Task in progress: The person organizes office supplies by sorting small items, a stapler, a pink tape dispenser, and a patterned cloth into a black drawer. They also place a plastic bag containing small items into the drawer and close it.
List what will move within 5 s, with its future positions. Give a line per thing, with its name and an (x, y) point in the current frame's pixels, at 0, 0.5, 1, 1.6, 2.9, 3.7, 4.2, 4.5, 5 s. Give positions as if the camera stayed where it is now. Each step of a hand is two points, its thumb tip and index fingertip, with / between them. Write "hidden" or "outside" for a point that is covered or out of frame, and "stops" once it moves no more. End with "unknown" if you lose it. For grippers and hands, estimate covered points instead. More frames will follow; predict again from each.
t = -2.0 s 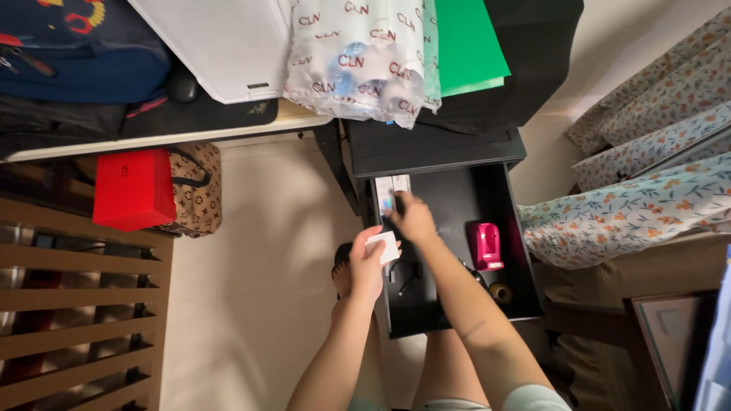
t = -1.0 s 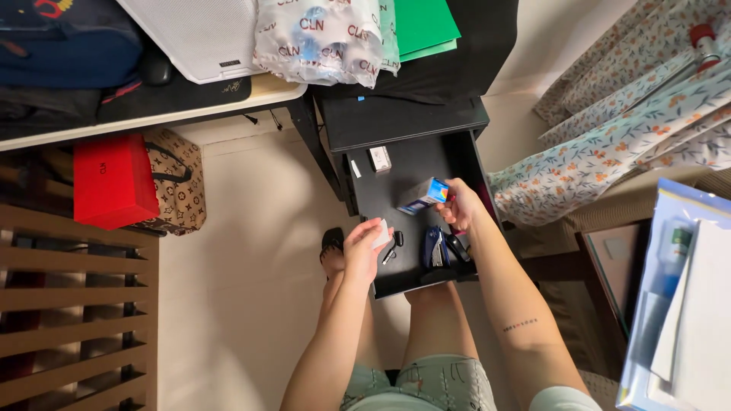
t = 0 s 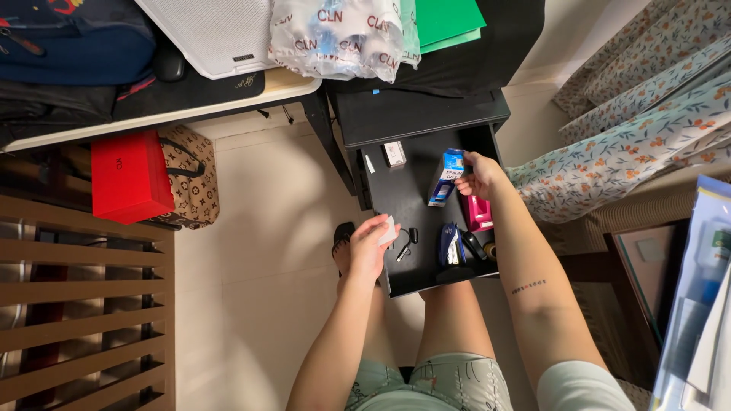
stack of white paper squares: (387, 232) (396, 222) (389, 219) (392, 225) (389, 135) (389, 144) stops
blue and white box: (447, 177) (445, 196) (462, 147) (471, 157) stops
red and white staple box: (395, 153) (395, 153) (395, 153) (395, 153) (443, 174) (332, 215) (366, 221) (388, 221) (420, 242)
strip of staples: (369, 163) (369, 163) (369, 163) (369, 163) hidden hidden (396, 183) (430, 191) (467, 224)
left hand: (384, 224)/(387, 218) (395, 216)/(396, 207) (388, 212)/(391, 205) (392, 219)/(394, 212) (380, 136)/(377, 111) (334, 204)/(334, 193) (370, 209)/(363, 196) (401, 227)/(383, 203) (439, 258)/(416, 226)
right hand: (467, 152)/(457, 164) (458, 174)/(458, 174) (462, 169)/(458, 155) (417, 174)/(416, 165) (473, 181)/(458, 180) (384, 179)/(389, 172) (402, 193)/(406, 185) (444, 195)/(442, 190) (481, 219)/(484, 211)

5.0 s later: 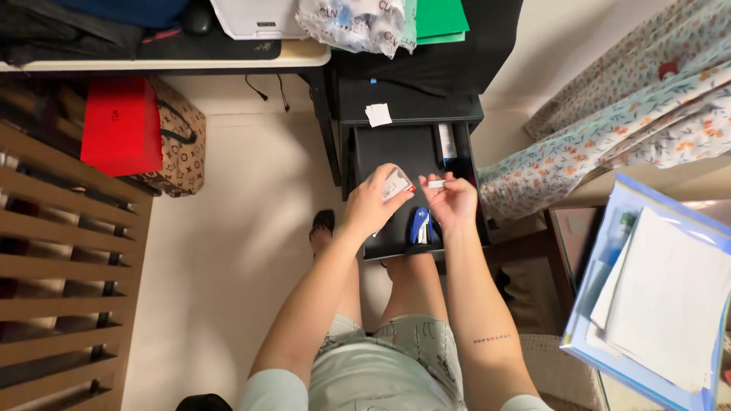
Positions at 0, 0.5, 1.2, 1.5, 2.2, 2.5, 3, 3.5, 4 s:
red and white staple box: (396, 184) (387, 190) (383, 177) (387, 171) (376, 150) (377, 148) (391, 152) (396, 152) (399, 148)
strip of staples: (436, 184) (392, 179) hidden hidden hidden hidden hidden (438, 169) (405, 156)
left hand: (410, 194)/(395, 168) (400, 204)/(383, 174) (390, 198)/(384, 163) (382, 189)/(389, 156) (380, 177)/(382, 143) (377, 174)/(378, 137) (382, 180)/(388, 153) (372, 170)/(395, 144) (378, 173)/(403, 135)
right hand: (448, 182)/(451, 176) (389, 187)/(385, 171) (400, 181)/(403, 171) (401, 174)/(404, 164) (396, 172)/(396, 153) (390, 173)/(401, 159) (401, 176)/(409, 172) (444, 159)/(446, 141) (420, 145)/(423, 134)

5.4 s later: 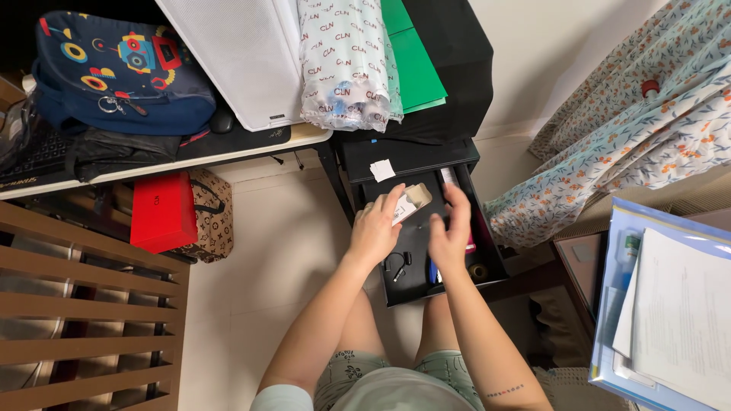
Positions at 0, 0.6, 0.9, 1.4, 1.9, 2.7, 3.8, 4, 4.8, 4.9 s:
red and white staple box: (409, 203) (408, 217) (409, 217) (406, 222) (411, 220) (396, 139) stops
orange cloth: hidden hidden hidden hidden hidden hidden outside (730, 304) (422, 192) (420, 192)
left hand: (398, 227)/(400, 184) (400, 230)/(410, 197) (401, 230)/(410, 195) (402, 238)/(409, 204) (413, 218)/(397, 202) (386, 193)/(384, 181) (643, 332)/(663, 310) (631, 304)/(650, 280) (376, 223)/(359, 196) (375, 220)/(357, 192)
right hand: (436, 216)/(448, 186) (426, 206)/(419, 193) (424, 209)/(421, 198) (404, 229)/(411, 206) (412, 244)/(424, 223) (418, 176)/(422, 167) (726, 351)/outside outside/(726, 294) (422, 209)/(422, 196) (418, 212)/(421, 196)

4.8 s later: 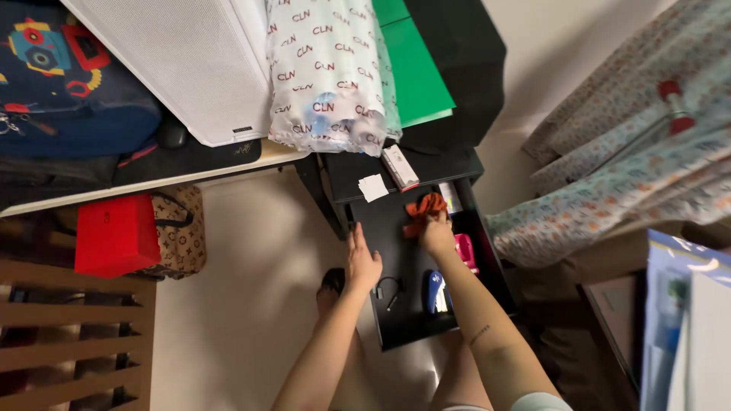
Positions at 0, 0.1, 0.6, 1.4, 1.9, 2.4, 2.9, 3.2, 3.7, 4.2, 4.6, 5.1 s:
red and white staple box: (400, 167) (400, 167) (400, 167) (400, 167) (400, 167) (400, 167) (400, 167) (400, 167) (402, 160) (433, 226) (436, 198) (437, 192)
orange cloth: (425, 212) (422, 209) (417, 209) (406, 210) (410, 204) (402, 232) (394, 259) (415, 227) (400, 277) stops
right hand: (424, 229)/(425, 215) (419, 231)/(422, 212) (377, 203)/(376, 190) (425, 216)/(420, 196) (424, 210)/(421, 195) (370, 199)/(369, 188) (413, 276)/(404, 262) (423, 235)/(425, 225) (398, 191)/(412, 169) (435, 243)/(446, 241) (430, 212)/(440, 210) (426, 210)/(427, 198)

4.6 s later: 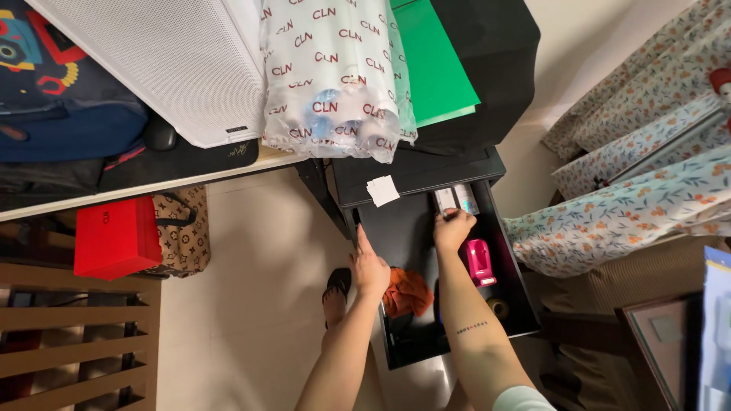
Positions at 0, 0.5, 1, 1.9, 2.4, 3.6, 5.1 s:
blue stapler: (446, 302) (446, 302) (446, 302) (426, 270) (426, 257) (442, 254) (453, 188)
pink tape dispenser: (480, 261) (480, 261) (480, 261) (480, 261) (468, 252) (369, 212) (370, 209)
left hand: (375, 258)/(355, 224) (376, 257)/(355, 223) (375, 250)/(352, 216) (431, 257)/(425, 249) (437, 254)/(424, 246) (383, 261)/(377, 230) (383, 262)/(379, 247)
right hand: (438, 214)/(450, 212) (435, 212)/(435, 198) (445, 300)/(460, 285) (428, 274)/(441, 248) (461, 271)/(478, 234) (367, 225)/(385, 209) (439, 192)/(457, 174)

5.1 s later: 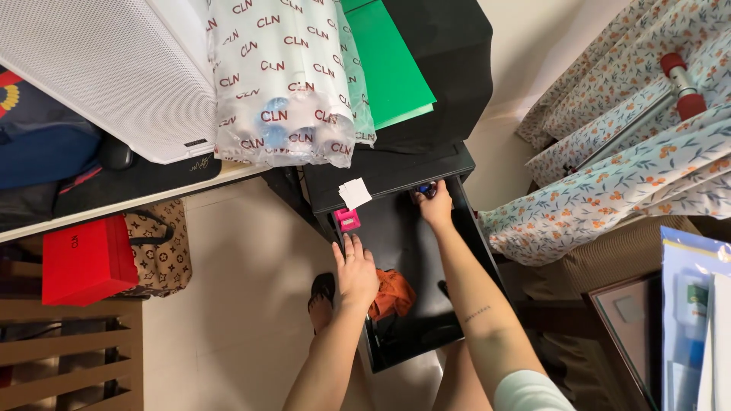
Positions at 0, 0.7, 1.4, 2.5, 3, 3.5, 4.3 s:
small black stapler: hidden (453, 262) (453, 219) (440, 184) stops
left hand: (366, 268)/(361, 254) (410, 275)/(408, 252) (414, 234)/(407, 218) (389, 280)/(393, 274) (383, 291)/(386, 275) (397, 301)/(387, 285) (388, 292)/(387, 285)
right hand: (417, 194)/(433, 175) (437, 271)/(443, 258) (456, 219)/(451, 221) (460, 281)/(462, 278) (381, 236)/(383, 218) (354, 215)/(355, 206) (358, 217)/(357, 200)

